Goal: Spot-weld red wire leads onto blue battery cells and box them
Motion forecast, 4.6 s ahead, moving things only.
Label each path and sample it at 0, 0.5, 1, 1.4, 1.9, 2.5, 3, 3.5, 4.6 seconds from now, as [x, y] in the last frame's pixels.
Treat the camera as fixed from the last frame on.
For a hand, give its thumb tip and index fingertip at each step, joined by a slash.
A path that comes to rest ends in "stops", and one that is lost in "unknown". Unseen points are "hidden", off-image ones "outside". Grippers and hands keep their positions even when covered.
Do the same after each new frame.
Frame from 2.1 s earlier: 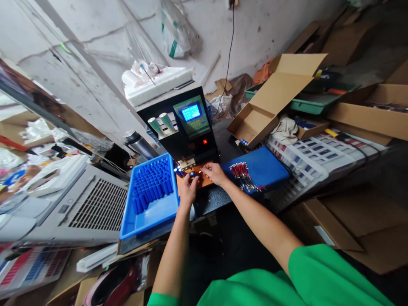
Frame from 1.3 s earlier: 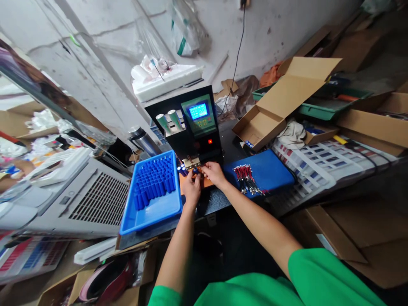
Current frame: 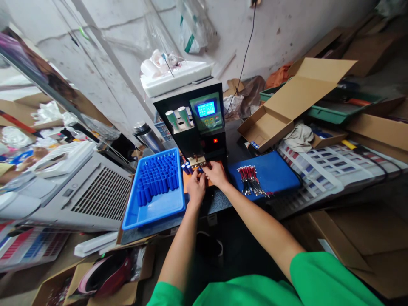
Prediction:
blue battery cell: [200, 172] [200, 172] [203, 174] [204, 171] [244, 130] [251, 140] hidden hidden hidden
right hand: [201, 165]/[204, 169] [202, 166]/[204, 170] [210, 170]/[211, 166] [202, 173]/[204, 171] [242, 131]/[240, 128] [247, 134]/[249, 137] [241, 147]/[241, 148] [240, 166]/[237, 166] [247, 146]/[251, 149]

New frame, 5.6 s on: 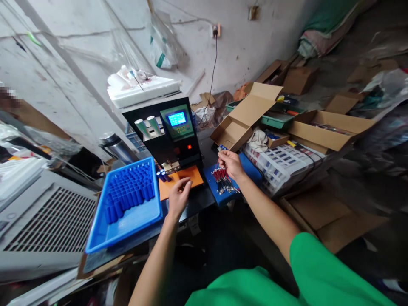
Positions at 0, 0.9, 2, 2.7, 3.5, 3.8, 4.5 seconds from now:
blue battery cell: [166, 177] [166, 177] [156, 185] [175, 180] stops
red wire lead: [219, 162] [186, 186] [194, 179] [181, 173] [180, 173] [180, 174] [183, 175]
left hand: [191, 182]/[190, 179] [187, 187]/[186, 193] [163, 184]/[161, 182] [181, 180]/[180, 177] stops
right hand: [218, 154]/[220, 155] [187, 186]/[188, 187] [190, 181]/[193, 183] [181, 171]/[182, 174] [178, 173]/[180, 176] [178, 173]/[181, 176] [183, 175]/[186, 178]

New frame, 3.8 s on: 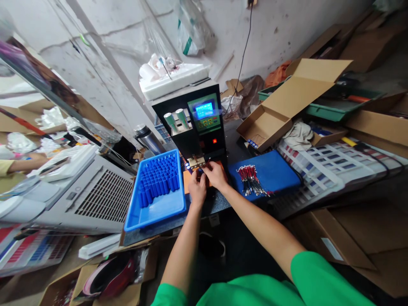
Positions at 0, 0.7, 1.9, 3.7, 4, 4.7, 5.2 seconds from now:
thin wire lead: hidden hidden [205, 178] [207, 169] [206, 168] [203, 168] [202, 168]
left hand: [204, 173]/[202, 169] [205, 173]/[203, 170] [205, 179]/[206, 180] [203, 174]/[201, 168] unknown
right hand: [202, 166]/[204, 169] [207, 169]/[210, 172] [206, 176]/[208, 176] [210, 164]/[211, 168] [208, 165]/[209, 168] [200, 167]/[204, 170] [200, 168]/[202, 171]

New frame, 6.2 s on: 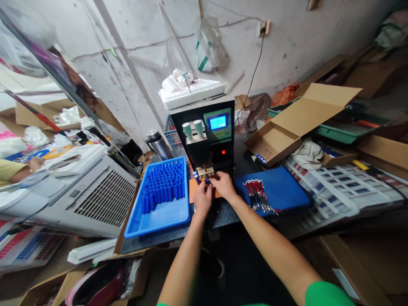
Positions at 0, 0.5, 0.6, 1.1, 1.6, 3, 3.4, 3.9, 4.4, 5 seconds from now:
blue battery cell: [207, 182] [207, 182] [208, 182] [207, 182] [212, 183] [258, 149] hidden hidden hidden hidden
right hand: [209, 177]/[211, 180] [210, 178]/[211, 180] [210, 178]/[211, 180] [210, 179]/[211, 179] [213, 185]/[215, 183] [253, 145]/[254, 148] [258, 137]/[256, 137] [257, 173]/[259, 176] [256, 174]/[258, 177] [259, 166]/[262, 172]

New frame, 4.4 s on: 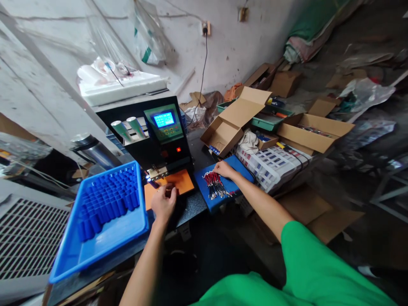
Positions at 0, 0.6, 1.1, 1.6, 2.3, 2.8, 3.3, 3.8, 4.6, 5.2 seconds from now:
blue battery cell: [154, 184] [154, 184] [154, 184] [154, 184] [154, 184] [151, 189] [163, 189] stops
red wire lead: [214, 173] [213, 168] [211, 159] [192, 187] [172, 201] [181, 188] [175, 183] [170, 181] stops
left hand: [174, 188]/[172, 186] [174, 188]/[172, 187] [175, 189]/[173, 188] [184, 198]/[185, 195] [170, 201]/[171, 203] [156, 186]/[151, 191] [171, 188]/[168, 186] stops
right hand: [213, 170]/[216, 172] [214, 163]/[217, 167] [209, 156]/[212, 159] [189, 179]/[193, 180] [173, 199]/[177, 200] [178, 189]/[181, 190] [176, 181]/[178, 183] [168, 181]/[169, 182] stops

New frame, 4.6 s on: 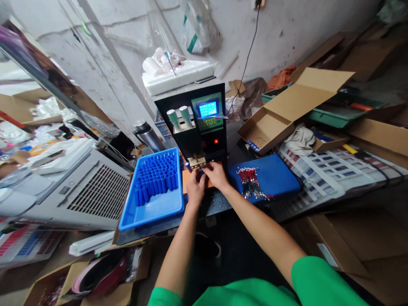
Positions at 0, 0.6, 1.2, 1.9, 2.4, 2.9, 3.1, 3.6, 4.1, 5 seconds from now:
thin wire lead: hidden hidden hidden [200, 184] [204, 178] [209, 175] [211, 174] [209, 172] [210, 170] [204, 168]
left hand: [204, 174]/[202, 170] [205, 174]/[203, 170] [206, 174]/[203, 170] [205, 184]/[206, 185] [204, 178]/[205, 178] [204, 182]/[205, 175] [208, 182]/[209, 172] [207, 175]/[205, 176] [205, 174]/[204, 169] [203, 174]/[202, 168]
right hand: [203, 167]/[203, 168] [204, 167]/[206, 169] [207, 168]/[212, 174] [208, 169]/[212, 174] [205, 177]/[207, 177] [208, 173]/[210, 175] [211, 171]/[212, 173] [210, 168]/[213, 171] [211, 166]/[213, 169] [204, 166]/[206, 169]

